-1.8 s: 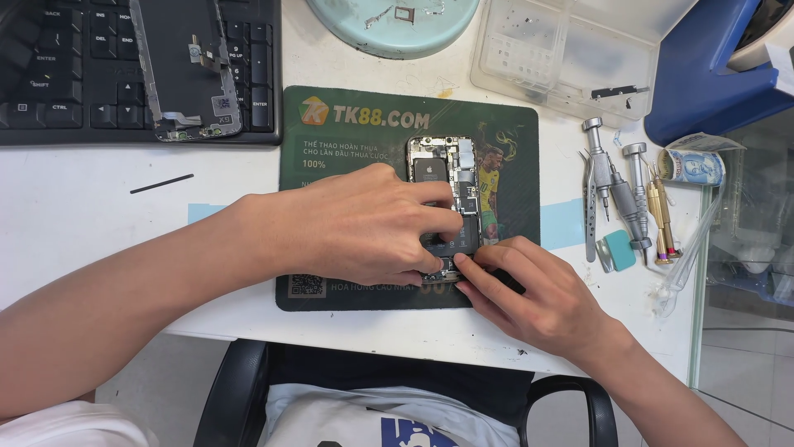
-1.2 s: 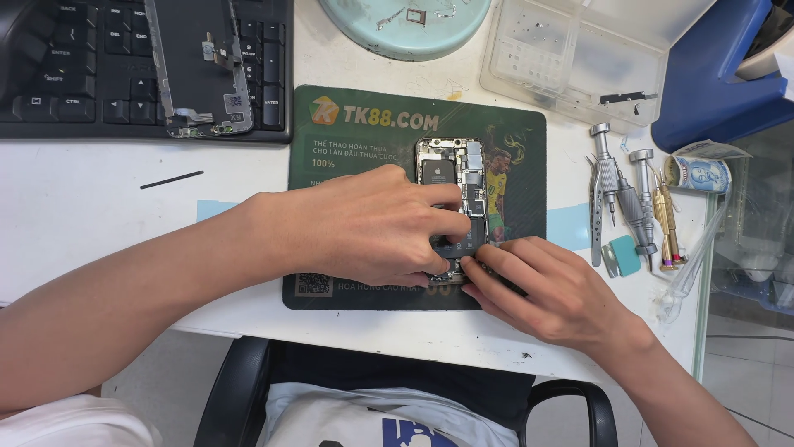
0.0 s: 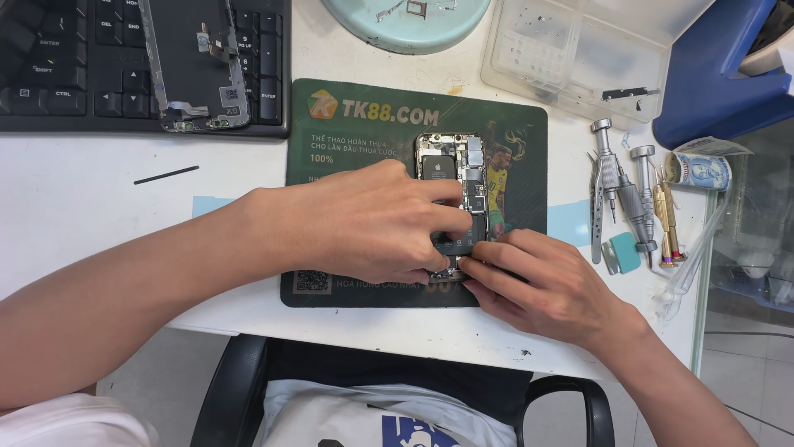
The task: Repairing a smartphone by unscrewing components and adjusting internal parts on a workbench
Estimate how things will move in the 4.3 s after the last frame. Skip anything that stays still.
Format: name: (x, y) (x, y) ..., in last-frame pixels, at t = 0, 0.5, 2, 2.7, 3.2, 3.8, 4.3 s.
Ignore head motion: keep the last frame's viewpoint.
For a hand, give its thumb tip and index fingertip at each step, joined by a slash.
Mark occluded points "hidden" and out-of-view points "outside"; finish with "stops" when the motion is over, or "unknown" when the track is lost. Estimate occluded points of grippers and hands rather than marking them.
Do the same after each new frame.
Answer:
left hand: (435, 255)/(405, 258) (433, 265)/(416, 262) (411, 277)/(437, 265) (419, 268)/(431, 268) (431, 266)/(433, 262) (438, 272)/(432, 244) (435, 271)/(434, 260)
right hand: (467, 279)/(464, 263) (461, 278)/(465, 261) (463, 289)/(470, 271) (467, 289)/(473, 267) (488, 279)/(479, 269) (544, 240)/(537, 233) (536, 243)/(527, 236)

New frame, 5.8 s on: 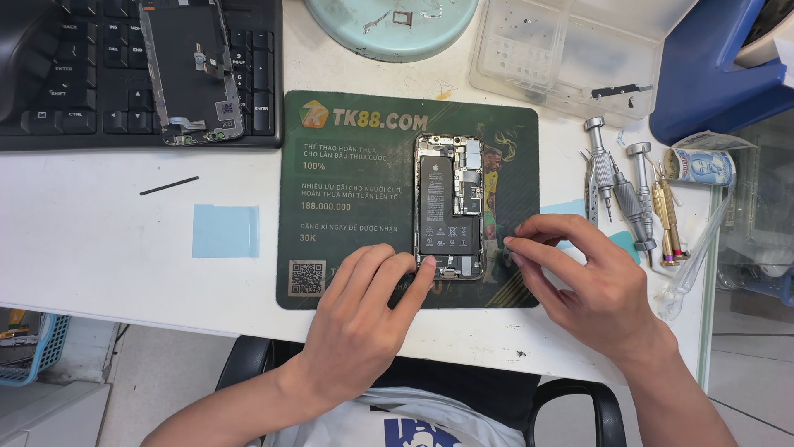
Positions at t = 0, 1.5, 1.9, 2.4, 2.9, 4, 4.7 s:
left hand: (403, 273)/(427, 260) (440, 278)/(448, 282) (451, 290)/(448, 280) (470, 311)/(462, 311) (466, 326)/(462, 323) (438, 166)/(419, 165) (414, 165)/(414, 162)
right hand: (520, 251)/(511, 240) (614, 200)/(609, 197) (604, 207)/(599, 198) (588, 217)/(594, 191) (593, 211)/(598, 186) (615, 201)/(614, 188) (615, 206)/(614, 191)

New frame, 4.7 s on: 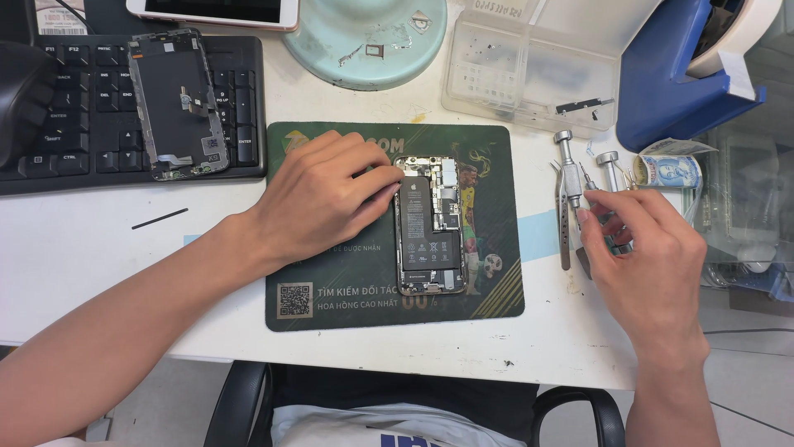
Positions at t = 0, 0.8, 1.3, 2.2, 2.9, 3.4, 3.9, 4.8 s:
silver precision screwdriver: (571, 178) (571, 178) (571, 178) (569, 174) (703, 89) (577, 40) (580, 44) (494, 165)
left hand: (394, 181)/(393, 178) (398, 187)/(394, 188) (398, 195)/(401, 195) (400, 193)/(402, 196) (399, 193)/(401, 196) (398, 192)/(397, 198) (400, 192)/(398, 193) (438, 220)/(433, 212)
right hand: (589, 210)/(587, 196) (594, 206)/(591, 194) (594, 207)/(590, 195) (579, 191)/(578, 181) (678, 92)/(690, 84) (553, 42)/(588, 21) (561, 36)/(609, 7) (486, 160)/(518, 114)

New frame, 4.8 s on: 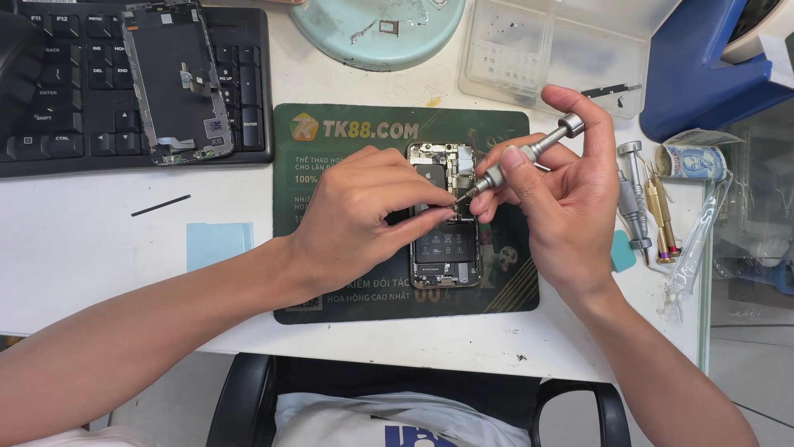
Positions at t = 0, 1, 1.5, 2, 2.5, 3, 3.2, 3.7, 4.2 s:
silver precision screwdriver: (521, 158) (512, 165) (555, 254) (533, 256) (521, 272) (511, 267) (528, 276) (518, 281) (523, 280)
left hand: (453, 214)/(449, 205) (450, 211)/(450, 200) (448, 244)/(450, 237) (440, 246)/(443, 241) (441, 243)/(438, 242) stops
right hand: (508, 151)/(543, 102) (494, 161)/(533, 109) (532, 264)/(566, 229) (513, 265)/(537, 230) (534, 283)/(505, 293) (497, 272)/(490, 255) (478, 276)/(508, 260) (468, 281)/(501, 263) (484, 276)/(487, 249)

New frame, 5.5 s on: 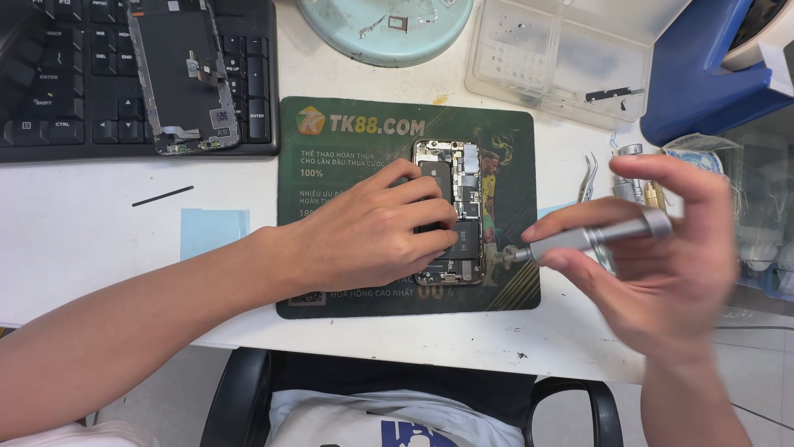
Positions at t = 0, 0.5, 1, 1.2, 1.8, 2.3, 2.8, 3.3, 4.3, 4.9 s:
silver precision screwdriver: (589, 237) (556, 220) (585, 0) (569, 1) (543, 3) (548, 6) (500, 206) (526, 250) (522, 272) (474, 300)
left hand: (446, 239)/(445, 237) (443, 241)/(442, 238) (440, 240)/(442, 240) (439, 238)/(437, 240) (437, 236)/(436, 237) (436, 238)/(438, 237) (462, 215)/(471, 211) (467, 247)/(471, 248) (464, 262)/(466, 242) (436, 207)/(408, 236)
right hand: (548, 253)/(625, 171) (538, 221)/(580, 177) (544, 0)/(555, 3) (536, 12)/(552, 14) (529, 24)/(554, 33) (547, 25)/(539, 21) (470, 203)/(483, 199) (485, 245)/(486, 234) (475, 254)/(482, 252) (461, 270)/(465, 274)

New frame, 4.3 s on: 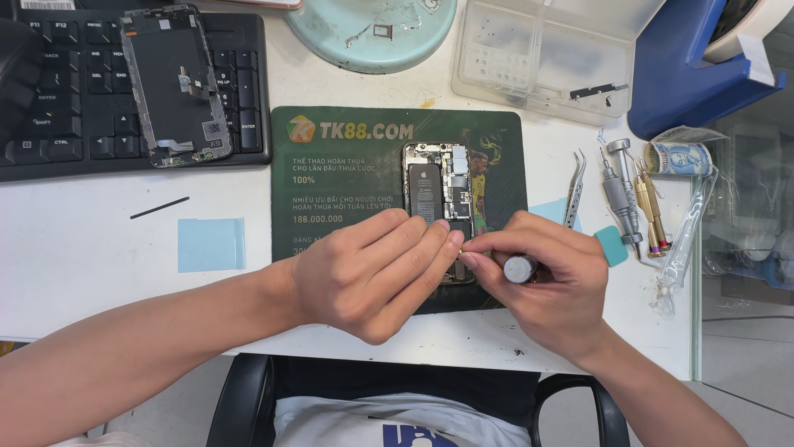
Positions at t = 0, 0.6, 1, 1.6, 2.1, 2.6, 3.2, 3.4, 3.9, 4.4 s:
silver precision screwdriver: (511, 267) (468, 297) (462, 291) (462, 306) (481, 302) (704, 141) (562, 15) (563, 14) (512, 128) (493, 149)
left hand: (450, 258)/(453, 239) (426, 207)/(399, 236) (425, 213)/(402, 239) (425, 228)/(406, 253) (423, 227)/(407, 251) (426, 231)/(421, 246) (432, 231)/(421, 239) (429, 227)/(420, 237) (429, 195)/(426, 152) (429, 192)/(428, 189)
right hand: (465, 251)/(471, 249) (454, 268)/(458, 272) (450, 271)/(449, 269) (475, 282)/(443, 265) (464, 280)/(461, 258) (756, 88)/(687, 63) outside outside (492, 123)/(530, 70) (476, 146)/(509, 91)

